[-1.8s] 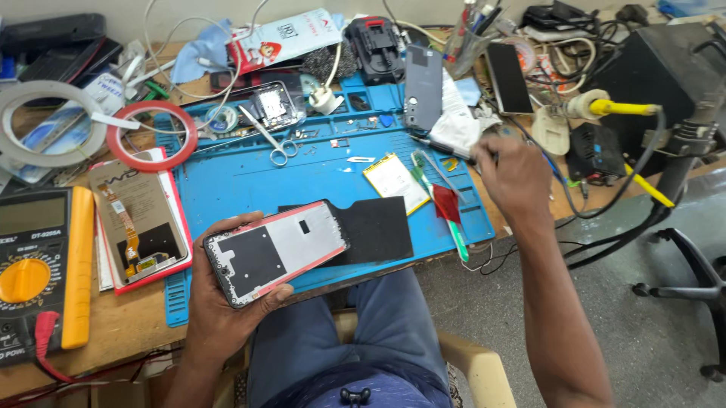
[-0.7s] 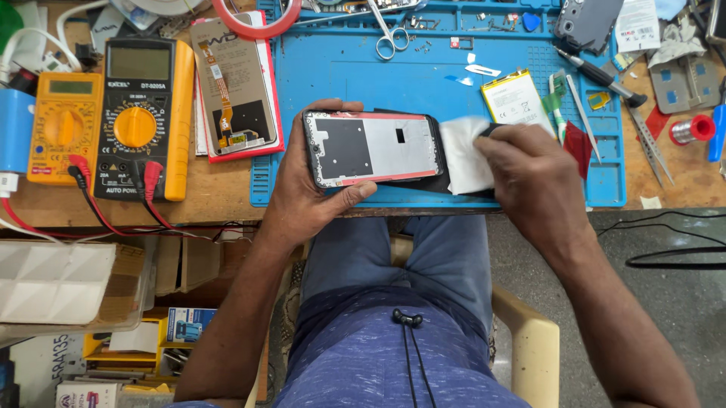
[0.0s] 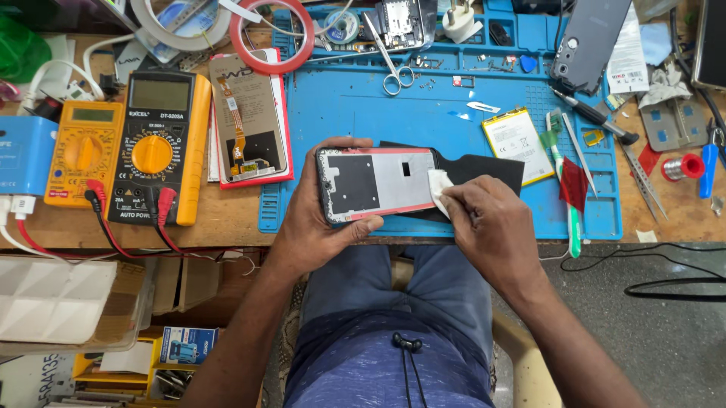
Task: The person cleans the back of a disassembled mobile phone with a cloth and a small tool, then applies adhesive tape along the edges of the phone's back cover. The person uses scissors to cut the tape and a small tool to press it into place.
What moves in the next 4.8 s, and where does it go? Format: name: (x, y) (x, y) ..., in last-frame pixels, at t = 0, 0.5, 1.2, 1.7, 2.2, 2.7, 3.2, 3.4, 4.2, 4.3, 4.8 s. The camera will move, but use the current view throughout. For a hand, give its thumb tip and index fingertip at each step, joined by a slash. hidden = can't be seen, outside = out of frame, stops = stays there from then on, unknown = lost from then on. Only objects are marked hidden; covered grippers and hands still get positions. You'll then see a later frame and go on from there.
phone frame with red tape edges: (378, 184) (380, 183) (382, 187) (378, 188) (390, 195) (410, 233) (406, 228) (406, 228) (381, 189) (379, 184) (380, 175)
white cleaning cloth: (441, 188) (447, 188) (437, 153) (442, 194) (464, 218) (425, 202) (417, 168) (425, 173) (433, 202) (459, 234) (433, 225)
left hand: (382, 225)/(353, 145) (386, 225)/(354, 147) (387, 229)/(354, 148) (387, 230)/(355, 148) (403, 262)/(344, 189) (396, 199)/(414, 149) (406, 204)/(419, 174) (404, 205)/(419, 175) (369, 170)/(378, 130) (366, 166)/(371, 124) (371, 155)/(374, 117)
right hand: (450, 193)/(455, 189) (448, 189)/(457, 194) (443, 157)/(443, 150) (457, 200)/(451, 191) (464, 206)/(462, 200) (449, 192)/(448, 185) (440, 154)/(439, 144) (437, 167)/(437, 165) (435, 210)/(439, 206) (462, 222)/(463, 216) (452, 251)/(435, 237)

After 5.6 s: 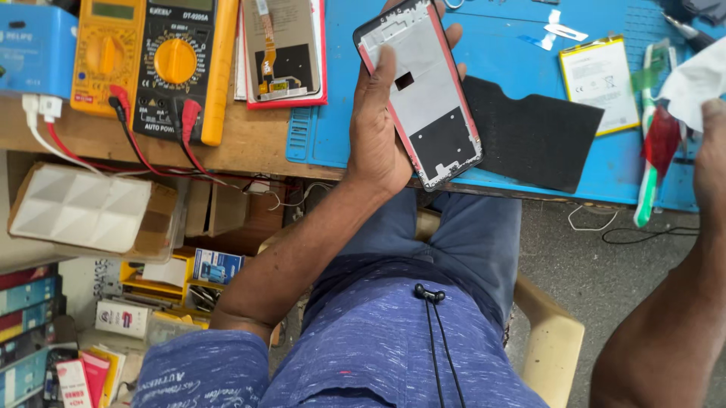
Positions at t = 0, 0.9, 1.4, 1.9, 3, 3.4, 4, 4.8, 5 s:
phone frame with red tape edges: (417, 93) (419, 84) (432, 71) (428, 77) (424, 83) (416, 87) stops
thin metal pry tool: hidden hidden hidden hidden outside outside (556, 135) (536, 147) (527, 146)
red plastic film piece: (661, 139) outside (694, 164) (669, 164) stops
left hand: (385, 57)/(412, 18) (337, 61)/(397, 2) (352, 54)/outside (348, 58)/(404, 2) (335, 68)/(405, 8) (331, 68)/(401, 14) (334, 74)/(400, 18) (345, 61)/(425, 34) (346, 61)/(427, 35)
right hand: (708, 101)/(693, 94) outside (723, 163)/outside (676, 175)/(707, 145) outside (704, 199)/(722, 185) (515, 135)/(515, 128) (501, 138)/(503, 130) (497, 139)/(500, 130)

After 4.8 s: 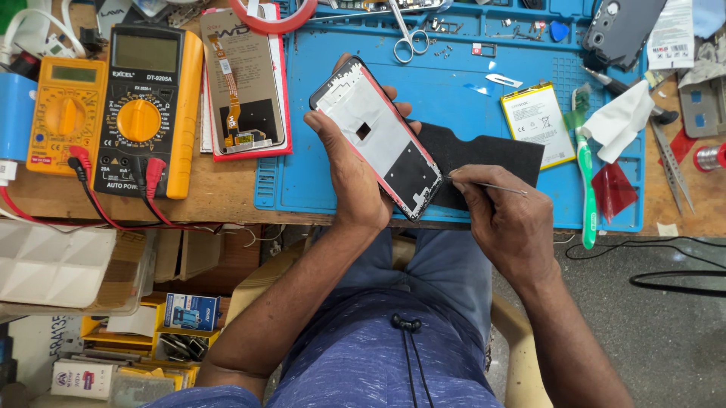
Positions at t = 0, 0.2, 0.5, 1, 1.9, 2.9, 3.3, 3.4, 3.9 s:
thin metal pry tool: (489, 185) (481, 185) (488, 180) (499, 172) (467, 206) (434, 167) (446, 171) (454, 188) (461, 222)
left hand: (307, 119)/(380, 88) (308, 118)/(382, 88) (307, 122)/(373, 84) (303, 126)/(375, 86) (303, 123)/(378, 88) (303, 124)/(379, 91) (301, 123)/(379, 92) (300, 121)/(377, 92) (301, 100)/(385, 88)
right hand: (458, 176)/(459, 170) (454, 178)/(456, 170) (450, 180)/(451, 171) (456, 180)/(461, 174) (429, 214)/(430, 207) (410, 201)/(412, 188) (414, 204)/(415, 197) (418, 204)/(417, 202) (418, 223)/(416, 216)

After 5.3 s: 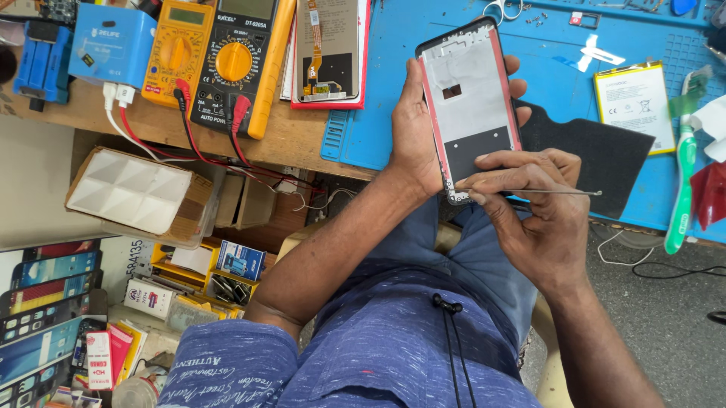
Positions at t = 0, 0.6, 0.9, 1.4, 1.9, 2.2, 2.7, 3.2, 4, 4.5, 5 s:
phone frame with red tape edges: (470, 109) (466, 111) (468, 111) (468, 111) (470, 109) (472, 112) (469, 110) (474, 115) (554, 27) (572, 15) (575, 15)
thin metal pry tool: (529, 190) (523, 189) (527, 189) (523, 187) (524, 192) (525, 185) (525, 182) (525, 177) (596, 84) (614, 80) (619, 74)
left hand: (409, 58)/(495, 55) (407, 59)/(493, 58) (409, 59)/(492, 56) (410, 59)/(493, 55) (415, 56)/(495, 56) (419, 57)/(499, 60) (417, 57)/(497, 55) (423, 59)/(501, 58) outside outside outside
right hand: (471, 192)/(478, 189) (472, 190)/(475, 187) (472, 190)/(478, 186) (471, 184)/(476, 179) (470, 183)/(473, 177) (470, 178)/(474, 173) (469, 178)/(476, 172) (469, 172)/(473, 167) (543, 84)/(546, 72) (554, 77)/(564, 65) (559, 62)/(571, 53)

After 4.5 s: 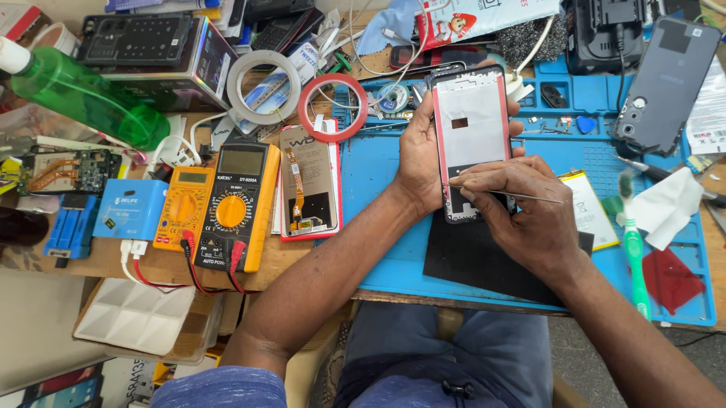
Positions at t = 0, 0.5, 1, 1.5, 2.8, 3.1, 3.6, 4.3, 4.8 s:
phone frame with red tape edges: (472, 144) (473, 144) (474, 143) (474, 142) (480, 150) (480, 150) (480, 158) stops
thin metal pry tool: (507, 193) (508, 189) (507, 186) (506, 185) (510, 179) (516, 159) (519, 112) (518, 100) (518, 102)
left hand: (427, 89)/(497, 95) (430, 90)/(499, 93) (428, 88)/(499, 92) (430, 87)/(500, 91) (442, 91)/(512, 91) (443, 92)/(506, 95) (445, 97)/(490, 99) (446, 94)/(494, 100) (445, 95)/(494, 106)
right hand: (465, 192)/(467, 185) (465, 183)/(469, 178) (463, 180)/(467, 174) (463, 179)/(466, 174) (468, 170)/(471, 162) (469, 151)/(475, 145) (474, 102)/(478, 88) (471, 91)/(474, 81) (472, 94)/(475, 82)

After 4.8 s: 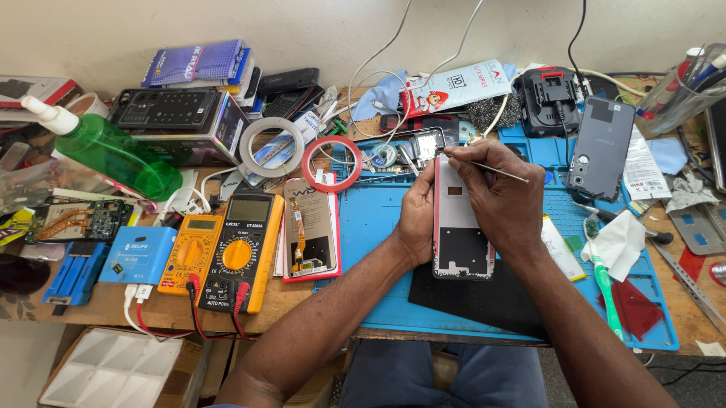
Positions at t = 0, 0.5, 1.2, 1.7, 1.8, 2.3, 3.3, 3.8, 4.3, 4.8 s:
phone frame with red tape edges: (463, 214) (463, 216) (461, 213) (460, 211) (460, 212) (461, 212) (463, 210) (462, 202) (454, 193) (456, 191)
thin metal pry tool: (487, 167) (486, 169) (481, 184) (479, 188) (478, 192) (483, 187) (483, 210) (483, 229) (486, 269) (510, 276)
left hand: (432, 164)/(471, 172) (433, 163)/(472, 172) (433, 163)/(472, 167) (429, 161)/(469, 169) (430, 162)/(470, 168) (435, 162)/(471, 167) (436, 160)/(478, 166) (430, 155)/(482, 150) (420, 149)/(475, 149) (425, 153)/(464, 138)
right hand: (452, 160)/(453, 153) (452, 165)/(452, 158) (449, 174)/(451, 166) (448, 179)/(450, 171) (447, 180)/(452, 173) (451, 182)/(454, 174) (454, 201)/(455, 197) (451, 218)/(455, 214) (449, 252)/(454, 249) (589, 258)/(594, 246)

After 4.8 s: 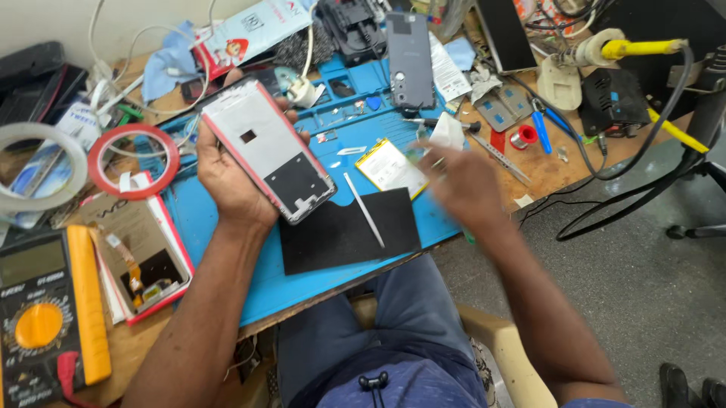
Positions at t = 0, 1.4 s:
phone frame with red tape edges: (268, 151) (227, 145)
white cleaning cloth: (447, 133) (238, 183)
left hand: (204, 120)/(247, 86) (143, 142)/(188, 74)
right hand: (417, 165)/(419, 151) (249, 200)/(253, 191)

